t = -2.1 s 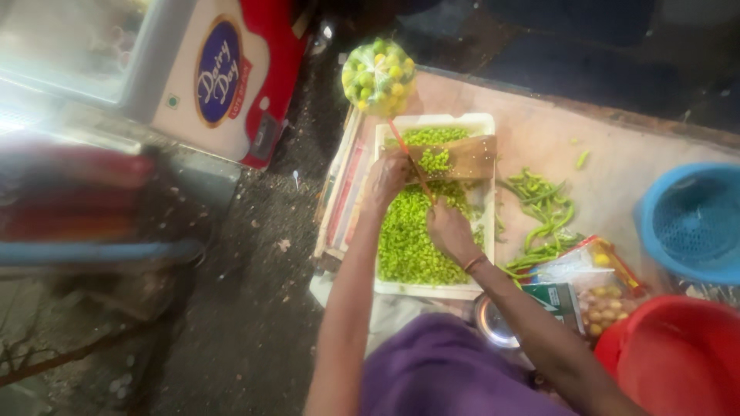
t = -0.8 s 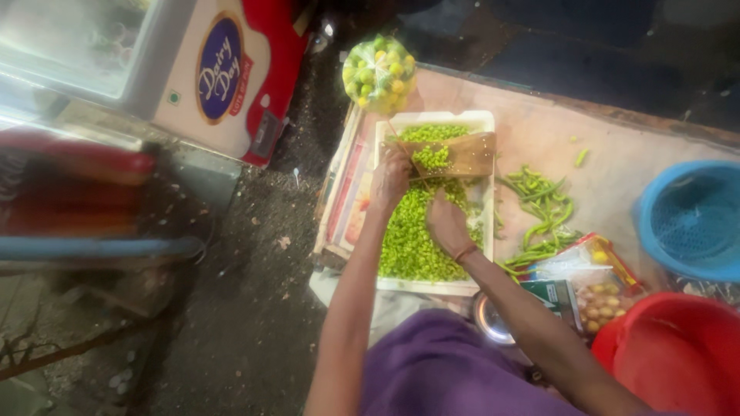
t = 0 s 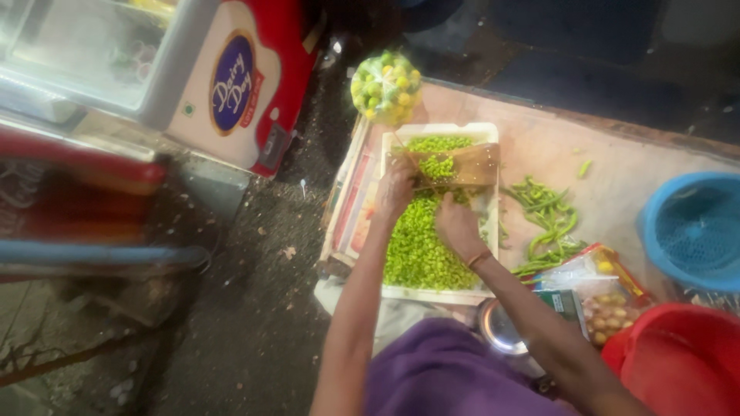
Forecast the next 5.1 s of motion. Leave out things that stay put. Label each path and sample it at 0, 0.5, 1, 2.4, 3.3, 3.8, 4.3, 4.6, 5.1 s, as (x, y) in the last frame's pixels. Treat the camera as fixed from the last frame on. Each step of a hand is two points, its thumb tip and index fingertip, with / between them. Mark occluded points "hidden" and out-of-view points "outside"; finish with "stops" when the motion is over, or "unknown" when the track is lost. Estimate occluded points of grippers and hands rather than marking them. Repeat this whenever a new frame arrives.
long red-bladed knife: (430, 185) (430, 185) (427, 191) (455, 207) (612, 182) (602, 214) (572, 238) (576, 231) (544, 182)
left hand: (409, 180)/(415, 174) (406, 179)/(413, 177) (408, 178)/(412, 177) (414, 191)/(426, 183) (409, 235)/(392, 218) (420, 248)/(403, 231) (460, 279)/(458, 267) (455, 283)/(452, 271) (433, 275)/(430, 262)
right hand: (440, 208)/(450, 199) (439, 213)/(450, 197) (436, 218)/(446, 205) (476, 239)/(483, 234) (573, 219)/(584, 220) (559, 259)/(573, 262) (561, 293)/(582, 281) (560, 283)/(583, 276) (538, 229)/(553, 221)

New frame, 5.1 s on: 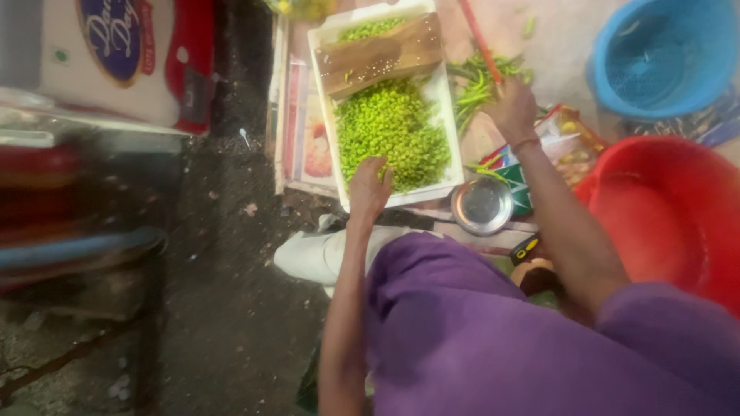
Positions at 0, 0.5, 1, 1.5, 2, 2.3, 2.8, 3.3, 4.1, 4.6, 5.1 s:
long red-bladed knife: (483, 46) (483, 118) (477, 96) (488, 81) (519, 67) (482, 79) (424, 94) (402, 89) (392, 103) (429, 101) (454, 103)
bunch of green chillies: hidden hidden hidden hidden (480, 144) (465, 147) (400, 172) (394, 170) (367, 163) (352, 143) (375, 60)
left hand: (391, 170)/(385, 158) (397, 170)/(392, 161) (392, 171)/(388, 163) (391, 171)/(386, 164) (408, 167)/(405, 138) (428, 157)/(447, 131) (399, 168)/(396, 172) (395, 168)/(406, 167) (372, 171)/(379, 169) (357, 140)/(354, 136) (379, 80)/(373, 55)
right hand: (486, 100)/(499, 87) (489, 176)/(500, 163) (484, 160)/(497, 151) (467, 126)/(482, 128) (484, 127)/(496, 125) (469, 148)/(479, 134) (412, 169)/(425, 158) (395, 168)/(407, 160) (419, 142)/(428, 136) (439, 149)/(449, 147) (450, 152)/(452, 155)

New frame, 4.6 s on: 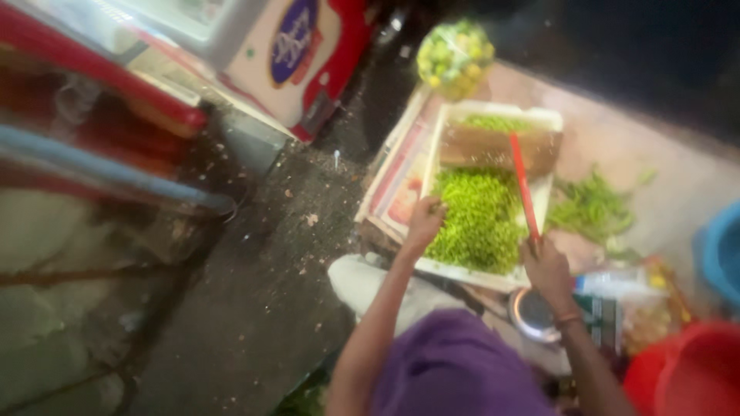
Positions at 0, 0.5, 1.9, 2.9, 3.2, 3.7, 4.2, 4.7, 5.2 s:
long red-bladed knife: (526, 199) (547, 209) (527, 153) (499, 174) (504, 186) (497, 181) (493, 177) (490, 176) (486, 176)
bunch of green chillies: (438, 206) (490, 148) (490, 158) (492, 159) (494, 159) (490, 154) (487, 153) (486, 153) (481, 154)
left hand: (445, 205)/(442, 201) (487, 164)/(490, 143) (480, 166)/(484, 163) (480, 170)/(486, 167) (483, 163)/(494, 155) (478, 166)/(485, 164) (474, 164)/(483, 163) (476, 159)/(483, 159) (470, 163)/(476, 162)
right hand: (520, 243)/(530, 245) (527, 250)/(527, 253) (516, 189)/(538, 173) (502, 201)/(516, 189) (503, 214)/(512, 210) (499, 209)/(513, 201) (495, 209)/(515, 189) (491, 202)/(501, 197) (490, 201)/(501, 191)

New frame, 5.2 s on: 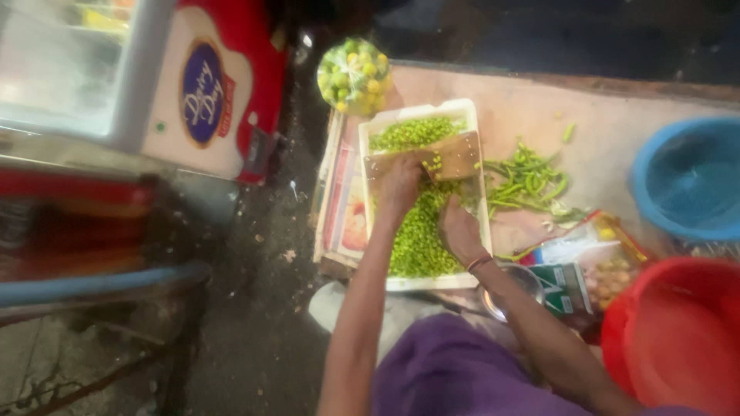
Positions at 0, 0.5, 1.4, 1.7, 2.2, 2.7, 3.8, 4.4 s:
long red-bladed knife: (436, 185) (433, 187) (430, 187) (427, 188) (430, 189) (429, 198) (455, 198) (480, 203)
bunch of green chillies: (423, 168) (421, 171) (417, 172) (412, 169) (414, 172) (411, 180) hidden hidden
left hand: (415, 179)/(421, 176) (413, 180)/(418, 177) (405, 180)/(413, 178) (408, 176)/(411, 173) (401, 183)/(409, 178) (403, 183)/(410, 179) (420, 194)/(426, 169) (410, 192)/(420, 185)
right hand: (445, 209)/(455, 196) (441, 205)/(447, 202) (443, 213)/(450, 201) (442, 215)/(448, 208) (444, 218)/(453, 200) (440, 222)/(448, 216) (474, 230)/(483, 228) (501, 246)/(508, 241)

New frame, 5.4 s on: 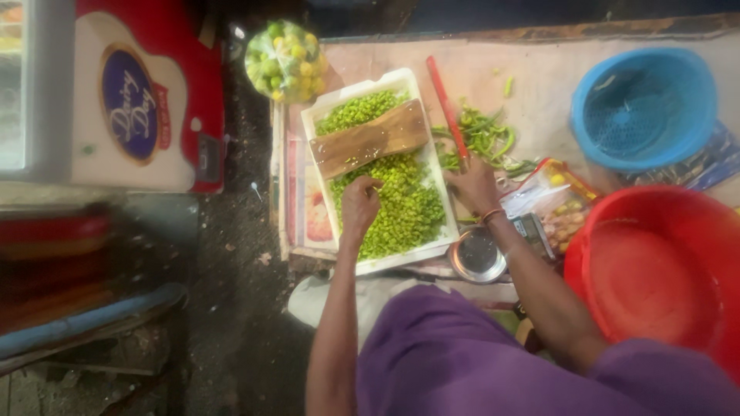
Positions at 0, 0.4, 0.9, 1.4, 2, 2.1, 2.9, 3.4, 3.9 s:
long red-bladed knife: (451, 118) (444, 122) (490, 97) (493, 88) (457, 123) (438, 132) (455, 137) (491, 108) (483, 123)
bunch of green chillies: hidden hidden hidden (493, 142) (424, 181) (409, 188) (353, 213) (366, 217) (378, 219)
left hand: (371, 188)/(379, 183) (373, 191)/(381, 186) (375, 202)/(381, 197) (378, 216)/(384, 211) (408, 192)/(427, 185) (394, 188)/(413, 178) (341, 203)/(350, 197) (373, 207)/(374, 211) (374, 208)/(383, 204)
right hand: (443, 173)/(462, 169) (438, 170)/(454, 149) (475, 152)/(497, 136) (486, 145)/(500, 149) (439, 190)/(441, 190) (426, 198)/(428, 194) (449, 191)/(455, 185) (490, 152)/(499, 156) (482, 171)/(490, 168)

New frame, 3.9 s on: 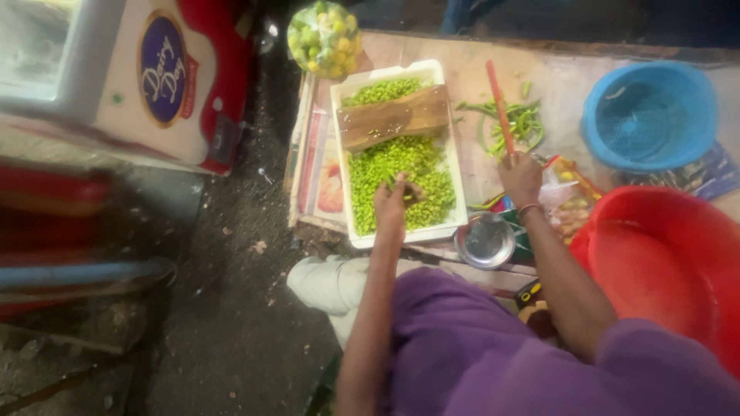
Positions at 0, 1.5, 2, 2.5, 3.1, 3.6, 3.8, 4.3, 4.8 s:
long red-bladed knife: (503, 118) (408, 119) (404, 118) (404, 121) (408, 116) (432, 102) (434, 114) (418, 117) (418, 124)
bunch of green chillies: (401, 188) (410, 185) (413, 188) (408, 184) (407, 178) (382, 130) (395, 110) stops
left hand: (400, 176)/(407, 174) (407, 185)/(417, 179) (409, 191)/(416, 176) (408, 189)/(409, 178) (411, 186)/(404, 171) (393, 143)/(387, 128) (393, 120)/(387, 104) (397, 113)/(395, 99) (394, 117)/(396, 118)
right hand: (499, 163)/(505, 161) (413, 183)/(414, 176) (413, 183)/(417, 183) (415, 182)/(411, 172) (412, 175)/(411, 170) (422, 153)/(425, 148) (429, 163)/(439, 153) (430, 159)/(438, 148) (433, 157)/(441, 152)

